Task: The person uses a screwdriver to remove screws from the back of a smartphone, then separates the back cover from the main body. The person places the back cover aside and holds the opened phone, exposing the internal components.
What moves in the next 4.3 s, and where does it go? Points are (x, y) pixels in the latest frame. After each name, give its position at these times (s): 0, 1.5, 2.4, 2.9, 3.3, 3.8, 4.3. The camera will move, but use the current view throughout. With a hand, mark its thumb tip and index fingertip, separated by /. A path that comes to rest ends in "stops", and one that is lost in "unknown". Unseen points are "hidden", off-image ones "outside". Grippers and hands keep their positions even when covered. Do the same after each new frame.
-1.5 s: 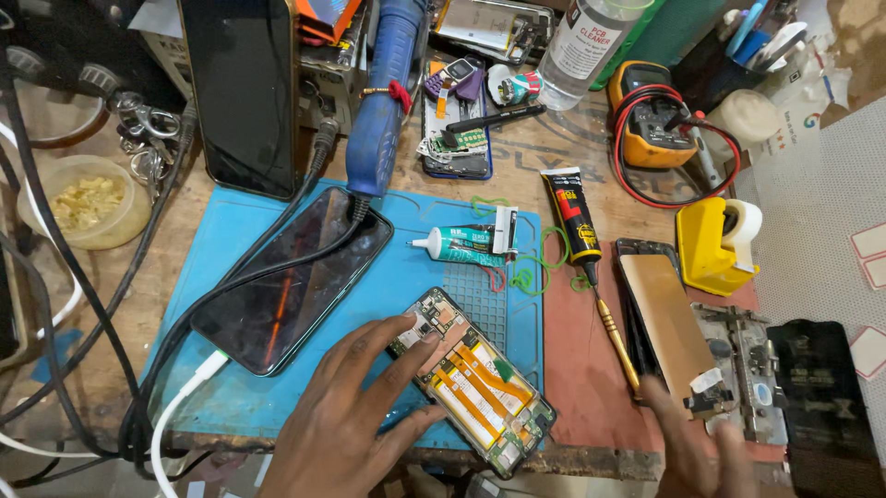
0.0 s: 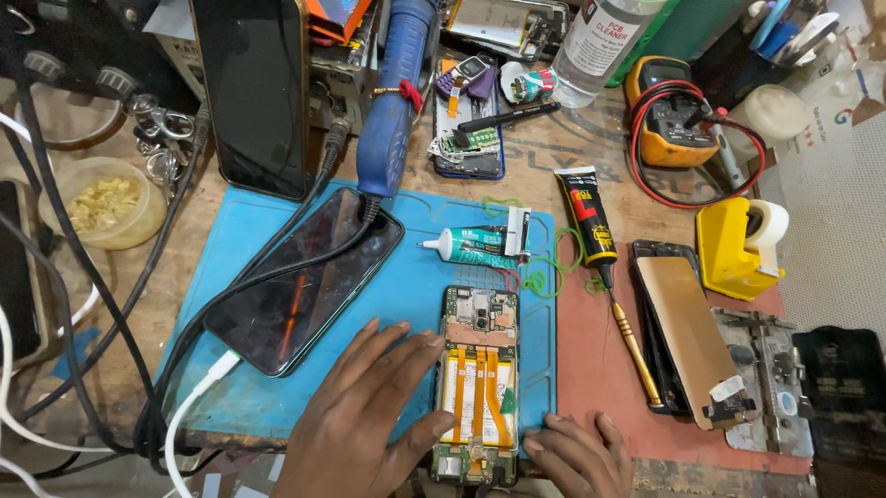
teal glue tube: (479, 245) (485, 242) (416, 291) stops
green rubber band: (568, 249) (568, 249) (568, 249) (571, 253) (569, 254) (589, 395) (589, 481)
left hand: (453, 419)/(432, 343) (448, 290)/(437, 233) (426, 336)/(391, 289) (438, 337)/(402, 294) (436, 338)/(404, 300) (549, 468)/(508, 342) outside/(596, 437)
right hand: (511, 478)/(533, 440) (507, 447)/(526, 423) (623, 326)/(613, 298) (603, 298)/(588, 268) (590, 284)/(592, 274) (603, 423)/(603, 408) (582, 483)/(592, 471)

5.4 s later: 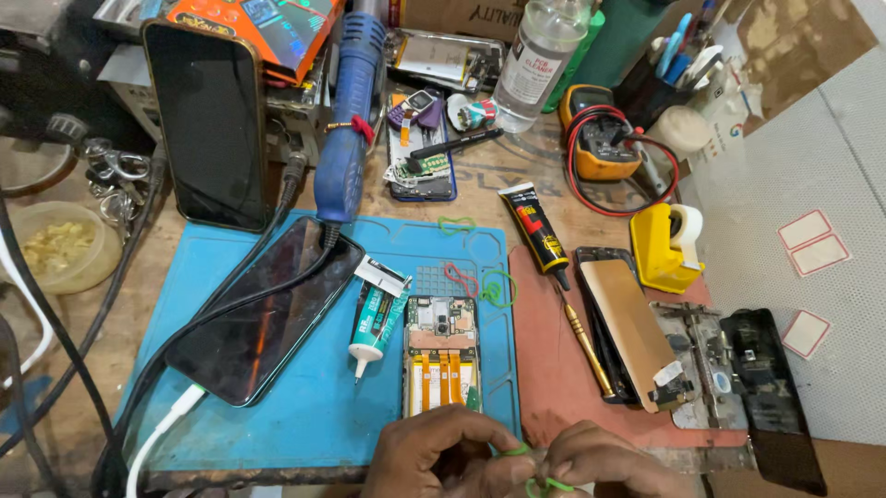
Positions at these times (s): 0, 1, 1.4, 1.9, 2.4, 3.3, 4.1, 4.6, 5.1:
green rubber band: (515, 452) (432, 388) (492, 429) (486, 457) (419, 429) (387, 377) (353, 388) (347, 391) (345, 375)
green rubber band: (551, 486) (709, 373) (527, 452) (499, 456) (471, 460) hidden (382, 448) hidden hidden
green rubber band: (500, 288) (500, 288) (500, 288) (500, 288) (500, 288) (527, 301) (404, 383) hidden hidden
red rubber band: (461, 279) (461, 279) (461, 279) (461, 279) (461, 279) (461, 279) (461, 279) (459, 270) (420, 391)
left hand: (520, 467)/(506, 448) (467, 425)/(449, 348) (502, 459)/(513, 407) (489, 481)/(498, 490) (451, 462)/(447, 451) (429, 396)/(432, 364) (384, 410)/(390, 405) (403, 415)/(372, 398) (412, 415)/(383, 345)
right hand: outside/(560, 470) (709, 361)/(694, 339) (534, 461)/(531, 433) (530, 454)/(523, 452) (512, 441)/(513, 410) (527, 323)/(518, 317) (537, 360)/(522, 349) (473, 280)/(479, 272) (446, 408)/(443, 392)

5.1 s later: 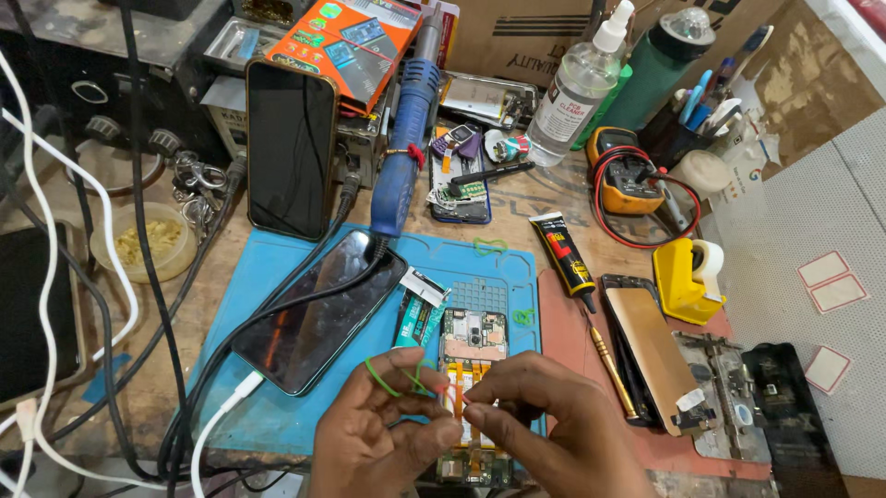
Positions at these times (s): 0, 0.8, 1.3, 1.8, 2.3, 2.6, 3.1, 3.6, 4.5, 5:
green rubber band: (385, 378) (362, 391) (360, 393) (377, 406) (369, 410) (360, 410) (398, 396) (401, 419) stops
red rubber band: (455, 397) (398, 373) (421, 386) (406, 385) (415, 394) (395, 386) hidden hidden hidden hidden
green rubber band: (489, 246) (474, 245) (480, 247) (435, 443) (428, 416) hidden hidden hidden hidden hidden
small twisted green rubber band: (523, 318) (523, 318) (523, 318) (523, 318) (523, 318) (521, 316) (479, 393) (453, 434) (452, 464) (485, 468)
left hand: (444, 422)/(418, 355) (403, 406)/(407, 393) (401, 415)/(395, 400) (441, 481)/(423, 407) (406, 444)/(406, 424) (394, 430)/(401, 416) (433, 436)/(431, 381) (435, 447)/(455, 416) (426, 435)/(439, 434) unknown
right hand: (477, 416)/(474, 403) (472, 240)/(485, 233) (476, 252)/(489, 242) (458, 443)/(457, 431) (494, 386)/(492, 356) (521, 318)/(519, 303) (484, 412)/(481, 390) (472, 441)/(465, 425) (478, 462)/(493, 458) (491, 454)/(501, 449)

